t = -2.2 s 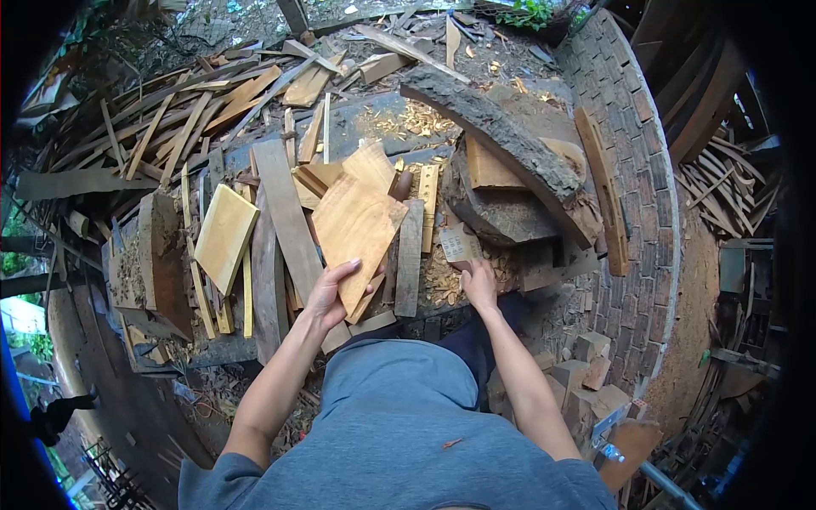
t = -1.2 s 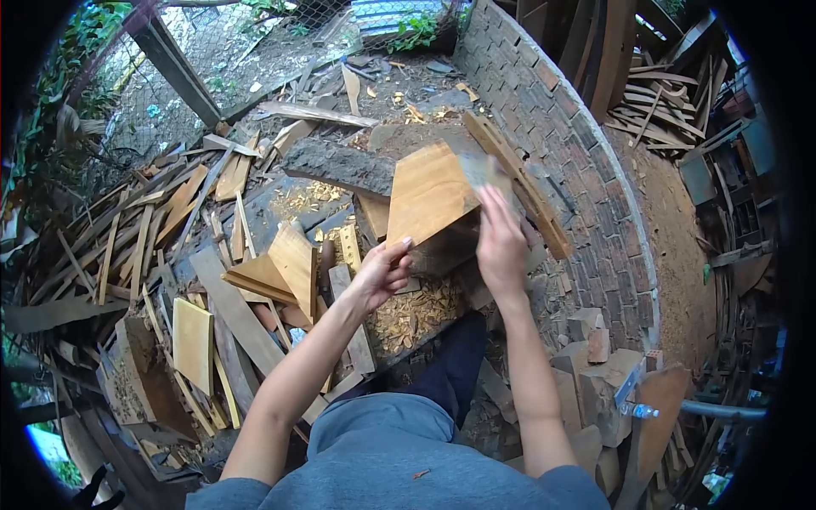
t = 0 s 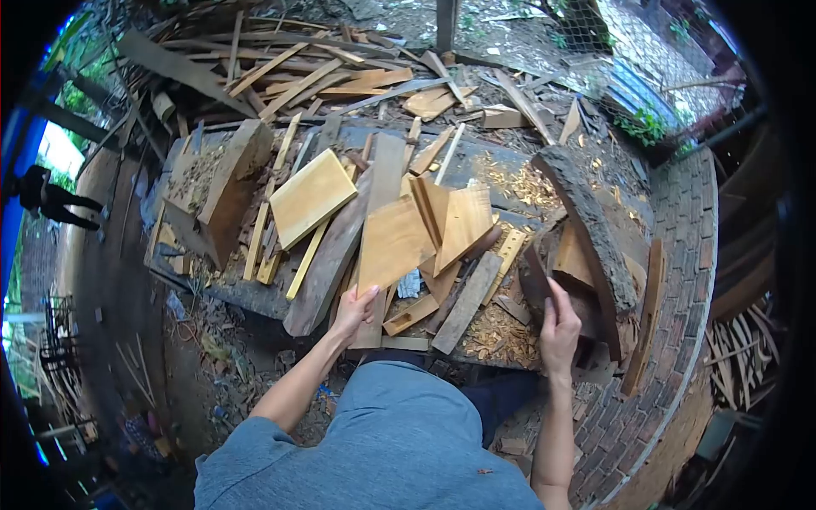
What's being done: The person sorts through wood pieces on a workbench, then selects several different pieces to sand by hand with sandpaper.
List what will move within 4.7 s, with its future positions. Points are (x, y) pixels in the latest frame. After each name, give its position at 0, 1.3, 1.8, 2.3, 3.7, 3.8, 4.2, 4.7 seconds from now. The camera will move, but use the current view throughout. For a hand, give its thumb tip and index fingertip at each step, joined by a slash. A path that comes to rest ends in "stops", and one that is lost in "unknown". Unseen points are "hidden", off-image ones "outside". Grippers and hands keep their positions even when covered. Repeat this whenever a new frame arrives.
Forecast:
tapered orange-yellow wooden board: (393, 242) (339, 244) (343, 245) (337, 244) (331, 247) (340, 233) (342, 241) (342, 241)
sheet of sandpaper with printed backing: (538, 270) (438, 311) (427, 307) (418, 303) (342, 209) (329, 254) (318, 261) (342, 205)
left hand: (378, 285)/(373, 292) (326, 276)/(332, 283) (334, 277)/(341, 285) (326, 271)/(331, 282) (340, 272)/(305, 261) (343, 275)/(308, 263) (345, 278)/(310, 263) (350, 265)/(317, 247)
right hand: (553, 299)/(552, 278) (458, 319)/(447, 308) (448, 313)/(437, 304) (434, 311)/(425, 300) (347, 236)/(336, 221) (343, 260)/(329, 250) (345, 256)/(328, 244) (350, 231)/(336, 221)

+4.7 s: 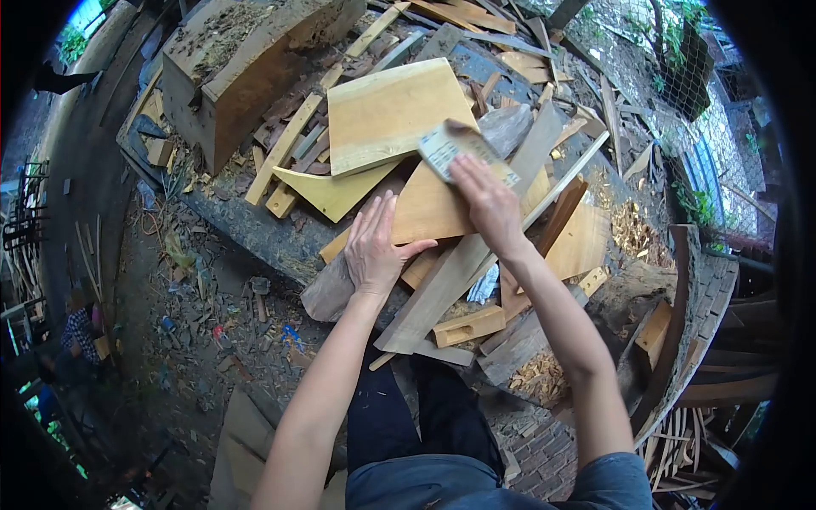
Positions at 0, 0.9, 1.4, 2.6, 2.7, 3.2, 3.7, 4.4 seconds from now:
tapered orange-yellow wooden board: (433, 204) (437, 201) (451, 189) (456, 186) (443, 192) (449, 193) (437, 165) (421, 196)
sheet of sandpaper with printed backing: (463, 156) (480, 160) (448, 208) (418, 206) (437, 183) (487, 137) (540, 164) (463, 157)
left hand: (430, 242)/(390, 196) (431, 243)/(390, 195) (429, 242)/(395, 192) (429, 241)/(393, 198) (428, 243)/(391, 199) (433, 244)/(397, 189) (419, 181)/(420, 174) (419, 244)/(379, 191)
right hand: (459, 197)/(442, 174) (465, 209)/(458, 184) (465, 234)/(454, 208) (434, 225)/(423, 200) (447, 215)/(436, 189) (495, 168)/(487, 146) (539, 213)/(537, 178) (457, 201)/(449, 173)

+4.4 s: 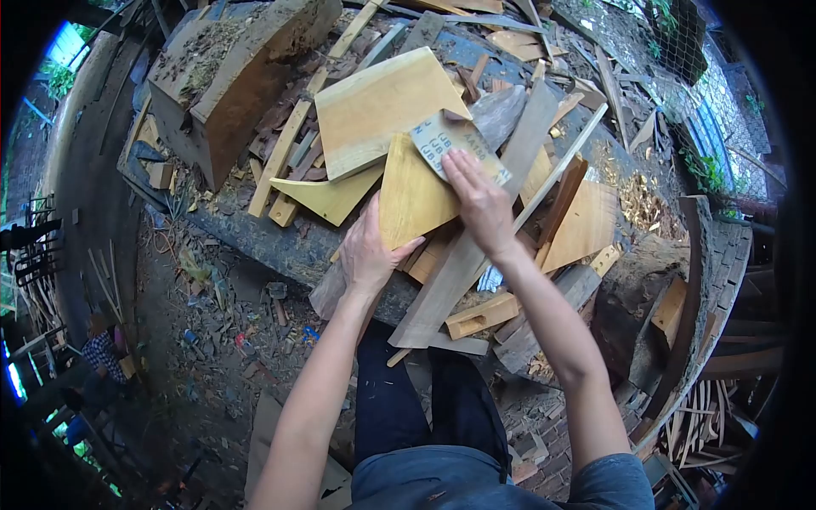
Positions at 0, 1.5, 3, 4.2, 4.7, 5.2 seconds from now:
tapered orange-yellow wooden board: (418, 191) (427, 174) (434, 169) (451, 156) (429, 171) (413, 185)
sheet of sandpaper with printed backing: (455, 148) (412, 192) (386, 201) (519, 185) (494, 153) (428, 155)
left hand: (421, 240)/(376, 191) (393, 241)/(376, 223) (416, 231)/(383, 196) (459, 197)/(447, 145) (394, 167)/(403, 171) (424, 239)/(372, 192)
right hand: (455, 193)/(443, 166) (434, 219)/(420, 198) (416, 186)/(405, 167) (528, 208)/(527, 194) (512, 198)/(513, 171) (448, 188)/(439, 164)

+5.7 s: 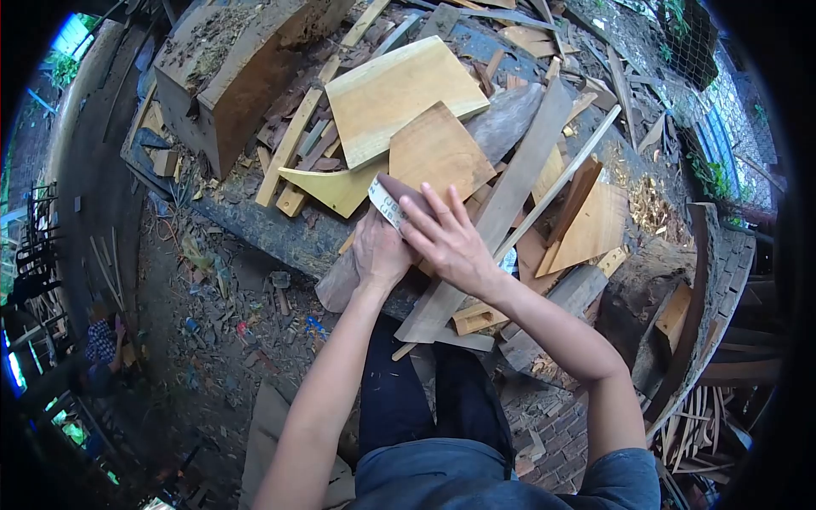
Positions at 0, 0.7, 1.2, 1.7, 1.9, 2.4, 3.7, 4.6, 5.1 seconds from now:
tapered orange-yellow wooden board: (433, 161) (434, 157) (429, 164) (422, 178) (419, 180) (429, 157) (430, 162) (433, 161) (444, 174)
sheet of sandpaper with printed backing: (400, 204) (388, 190) (392, 167) (405, 118) (402, 128) (388, 171) (436, 184) (443, 185) (484, 136)
left hand: (417, 231)/(398, 200) (426, 235)/(386, 196) (432, 233)/(387, 185) (435, 234)/(382, 179) (435, 233)/(382, 180) (437, 232)/(383, 183) (435, 235)/(386, 184) (433, 232)/(384, 181) (432, 231)/(388, 173)
right hand: (426, 242)/(415, 224) (425, 214)/(420, 202) (425, 181)/(410, 153) (443, 147)/(420, 113) (438, 140)/(416, 118) (421, 170)/(403, 150) (467, 199)/(450, 179) (470, 204)/(456, 182) (507, 172)/(493, 140)

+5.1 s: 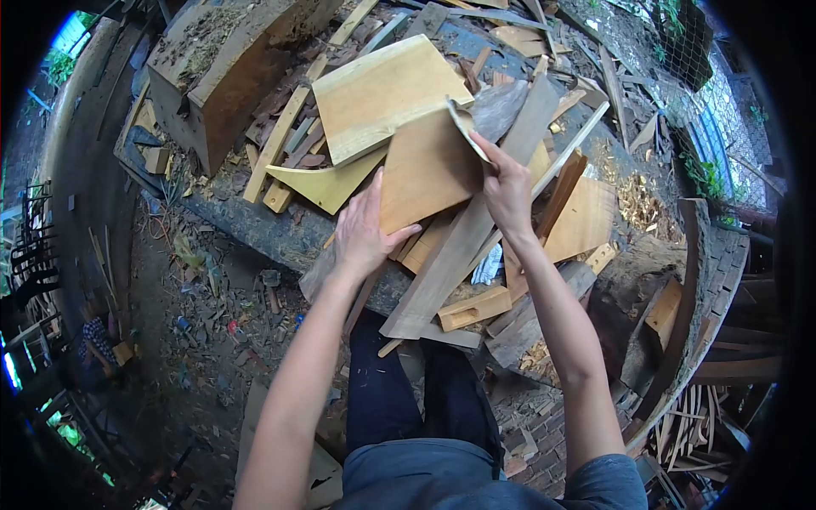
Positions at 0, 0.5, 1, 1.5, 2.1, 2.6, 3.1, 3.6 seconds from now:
tapered orange-yellow wooden board: (426, 168) (441, 175) (440, 166) (445, 177) (444, 157) (442, 159) (440, 176) (457, 230)
sheet of sandpaper with printed backing: (467, 131) (447, 138) (442, 112) (451, 137) (458, 189) (466, 186) (440, 143) (518, 226)
left hand: (415, 226)/(372, 168) (419, 180)/(413, 146) (417, 179)/(410, 146) (423, 182)/(419, 148) (415, 187)/(412, 147) (422, 182)/(414, 148) (422, 180)/(411, 148) (396, 444)/(419, 424)
right hand: (490, 167)/(475, 135) (467, 165)/(461, 139) (473, 143)/(462, 129) (476, 167)/(467, 145) (477, 204)/(472, 178) (489, 193)/(489, 187) (464, 164)/(459, 145) (527, 256)/(524, 220)

